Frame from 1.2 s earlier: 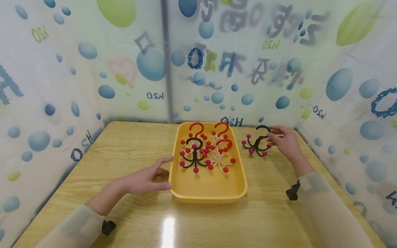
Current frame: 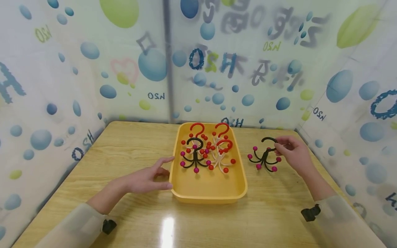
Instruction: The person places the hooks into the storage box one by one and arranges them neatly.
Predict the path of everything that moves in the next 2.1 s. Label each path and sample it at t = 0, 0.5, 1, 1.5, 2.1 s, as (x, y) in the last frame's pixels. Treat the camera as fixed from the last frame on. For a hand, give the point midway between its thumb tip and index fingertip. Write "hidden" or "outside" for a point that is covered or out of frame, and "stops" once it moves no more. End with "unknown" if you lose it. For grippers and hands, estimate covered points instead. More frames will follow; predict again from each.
black multi-prong hook with pink ball tips: (265, 156) (269, 169) (257, 169) (225, 169) (213, 173)
right hand: (272, 143) (275, 152) (269, 151) (234, 152) (218, 157)

